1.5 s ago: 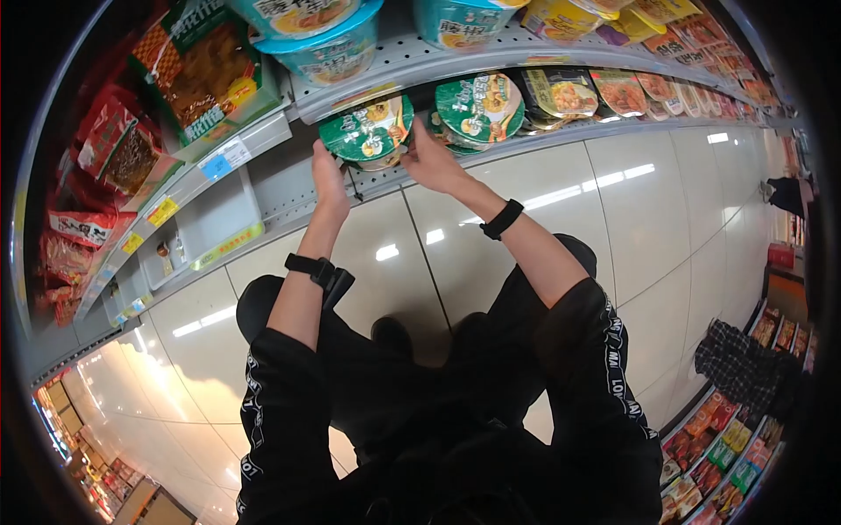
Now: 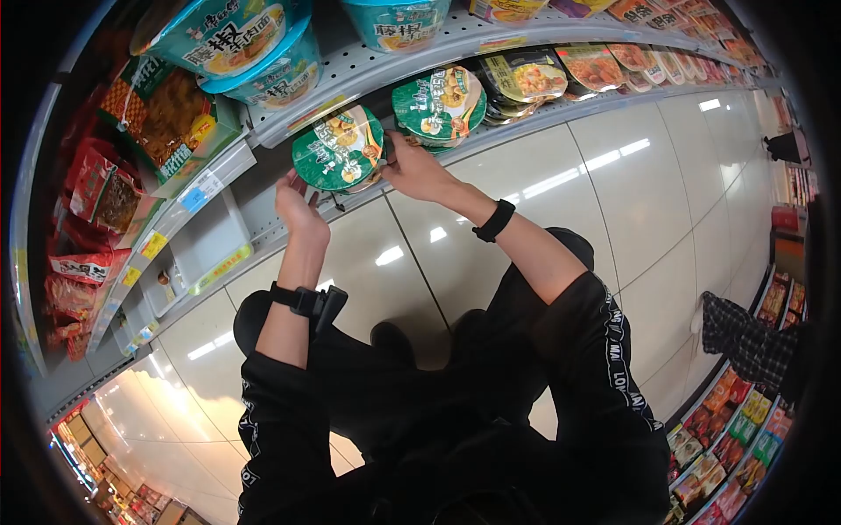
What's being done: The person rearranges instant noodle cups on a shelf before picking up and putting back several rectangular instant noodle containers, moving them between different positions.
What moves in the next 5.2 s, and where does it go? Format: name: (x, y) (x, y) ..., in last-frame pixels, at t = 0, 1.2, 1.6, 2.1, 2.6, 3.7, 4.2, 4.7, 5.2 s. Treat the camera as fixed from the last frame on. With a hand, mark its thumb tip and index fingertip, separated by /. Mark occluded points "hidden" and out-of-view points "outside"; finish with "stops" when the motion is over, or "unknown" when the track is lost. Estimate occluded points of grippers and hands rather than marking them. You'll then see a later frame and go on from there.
left hand: (289, 180)/(296, 172) (551, 130)/(555, 142) (554, 147)/(557, 156) (581, 139)/(584, 151) (622, 158)/(625, 174) (536, 102)/(542, 117) (520, 97)/(540, 121) (508, 92)/(526, 110) (507, 84)/(515, 103)
right hand: (386, 167)/(388, 137) (532, 130)/(535, 139) (549, 135)/(544, 137) (574, 164)/(569, 164) (690, 357)/(692, 342) (554, 165)/(545, 162) (586, 124)/(578, 134) (606, 133)/(607, 149) (675, 110)/(667, 115)

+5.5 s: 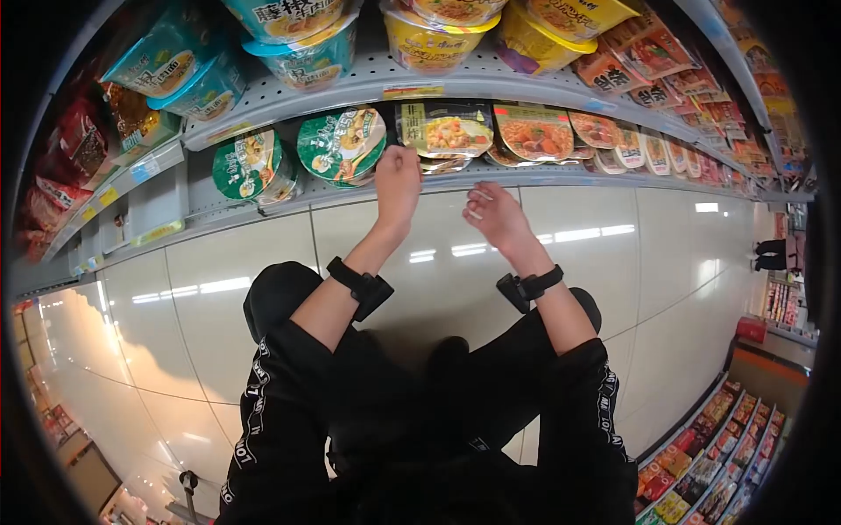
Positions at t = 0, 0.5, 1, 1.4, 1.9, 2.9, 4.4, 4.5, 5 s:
black and green rectangular noodle container: (447, 130) (447, 130) (447, 130) (447, 130) (447, 130) (443, 129) (448, 138) (450, 143) (449, 147)
left hand: (412, 146)/(418, 163) (424, 156)/(430, 171) (425, 147)/(429, 163) (423, 162)/(428, 172) (425, 167)/(426, 170) (429, 185)/(399, 151) (431, 179)/(402, 144) (433, 177)/(404, 140) (432, 177)/(406, 138)
right hand: (481, 183)/(475, 188) (474, 150)/(464, 160) (470, 158)/(463, 165) (472, 157)/(464, 164) (461, 159)/(452, 166) (460, 170)/(478, 151) (472, 175)/(493, 147) (479, 173)/(502, 147) (478, 170)/(506, 143)

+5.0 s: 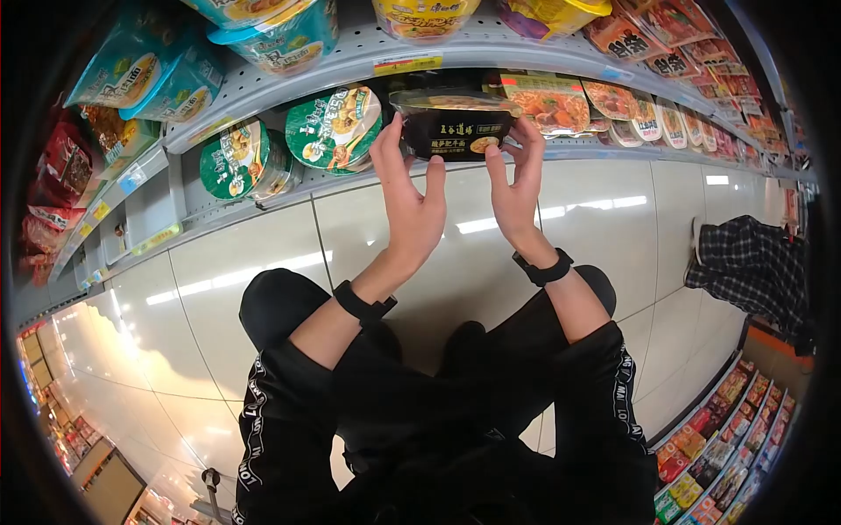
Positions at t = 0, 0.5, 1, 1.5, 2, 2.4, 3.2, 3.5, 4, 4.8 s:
black and green rectangular noodle container: (453, 123) (461, 130) (450, 111) (442, 103) stops
left hand: (435, 159)/(402, 117) (440, 169)/(403, 136) (430, 150)/(400, 123) (421, 163)/(398, 130) (417, 161)/(399, 128) (420, 160)/(401, 142) (415, 140)/(415, 145) (406, 141)/(405, 130) (412, 134)/(411, 133) (412, 144)/(403, 129)
right hand: (488, 148)/(518, 117) (502, 151)/(523, 127) (493, 139)/(502, 125) (485, 127)/(490, 106) (484, 124)/(489, 103) (491, 143)/(492, 128) (473, 127)/(464, 143) (472, 129)/(462, 142) (476, 140)/(480, 139) (462, 145)/(463, 138)

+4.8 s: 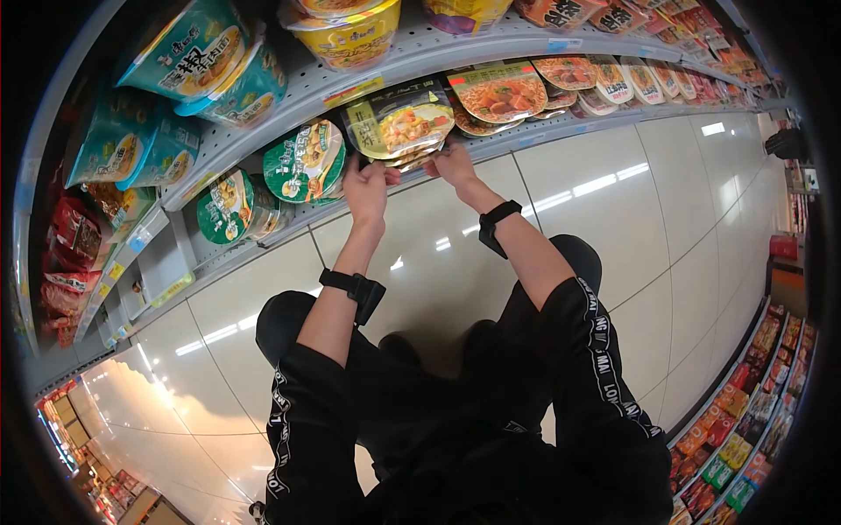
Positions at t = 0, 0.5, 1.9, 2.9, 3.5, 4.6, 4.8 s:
left hand: (380, 162)/(371, 150) (383, 169)/(368, 156) (395, 184)/(371, 159) (392, 182)/(359, 159) (396, 182)/(362, 149) (397, 186)/(377, 169) (416, 186)/(414, 176)
right hand: (433, 151)/(433, 144) (443, 155)/(438, 143) (452, 136)/(437, 134) (441, 143)/(436, 128) (439, 150)/(448, 112) (442, 152)/(453, 116) (473, 132)/(455, 138)

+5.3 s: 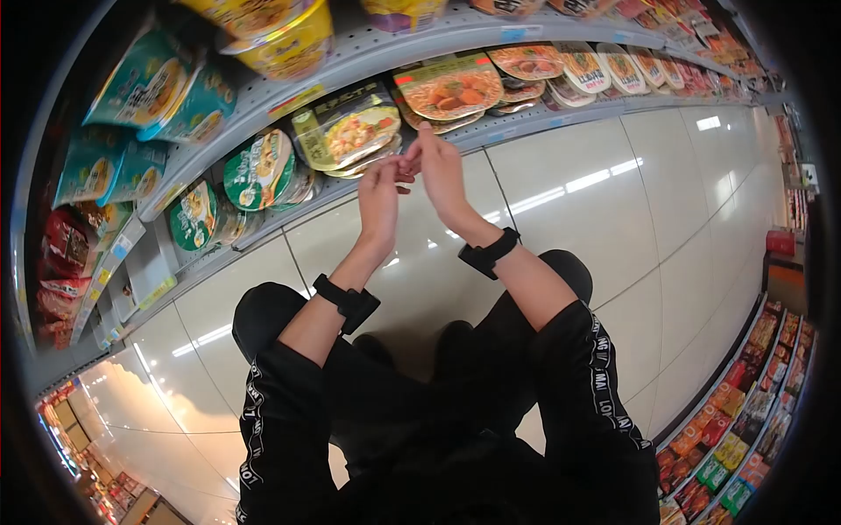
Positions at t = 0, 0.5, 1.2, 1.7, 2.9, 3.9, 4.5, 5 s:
left hand: (393, 163)/(406, 162) (419, 125)/(417, 126) (423, 129)/(411, 111) (433, 140)/(412, 114) (439, 158)/(413, 126) (448, 143)/(411, 107) (443, 138)/(411, 105) (436, 141)/(413, 111)
right hand: (428, 124)/(408, 158) (535, 97)/(519, 89) (515, 84)/(490, 80) (478, 121)/(474, 110) (488, 109)/(477, 100) (504, 101)/(496, 87) (497, 87)/(489, 75) (502, 86)/(490, 90)

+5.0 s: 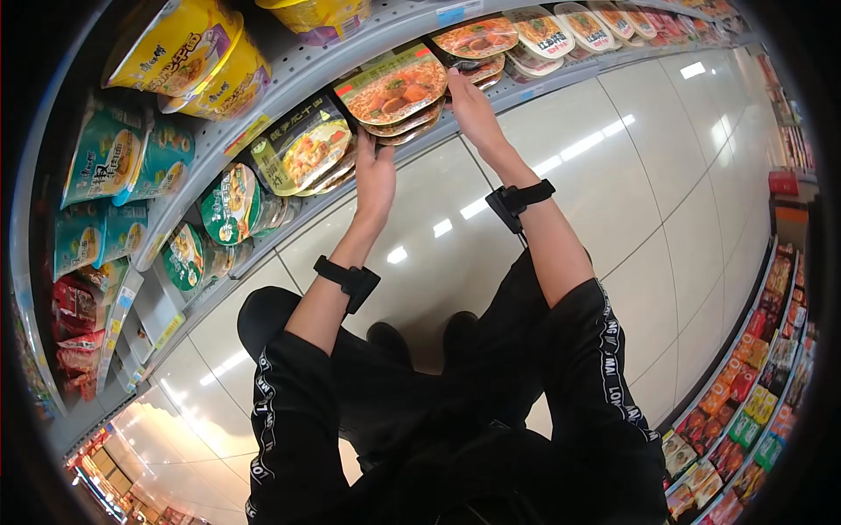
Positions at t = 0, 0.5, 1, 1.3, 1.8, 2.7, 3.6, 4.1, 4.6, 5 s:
left hand: (392, 143)/(366, 117) (403, 161)/(379, 137) (415, 172)/(397, 148) (440, 176)/(438, 162) (457, 150)/(475, 153) (505, 132)/(506, 133) (487, 92)/(464, 90) (476, 94)/(441, 92) (486, 95)/(450, 90) (482, 101)/(454, 94)
right hand: (450, 72)/(442, 77) (453, 98)/(450, 87) (441, 118)/(443, 100) (439, 117)/(444, 105) (514, 97)/(512, 101) (506, 90)/(509, 92) (508, 92)/(502, 98) (490, 82)/(484, 88) (488, 82)/(487, 81) (492, 87)/(502, 86)

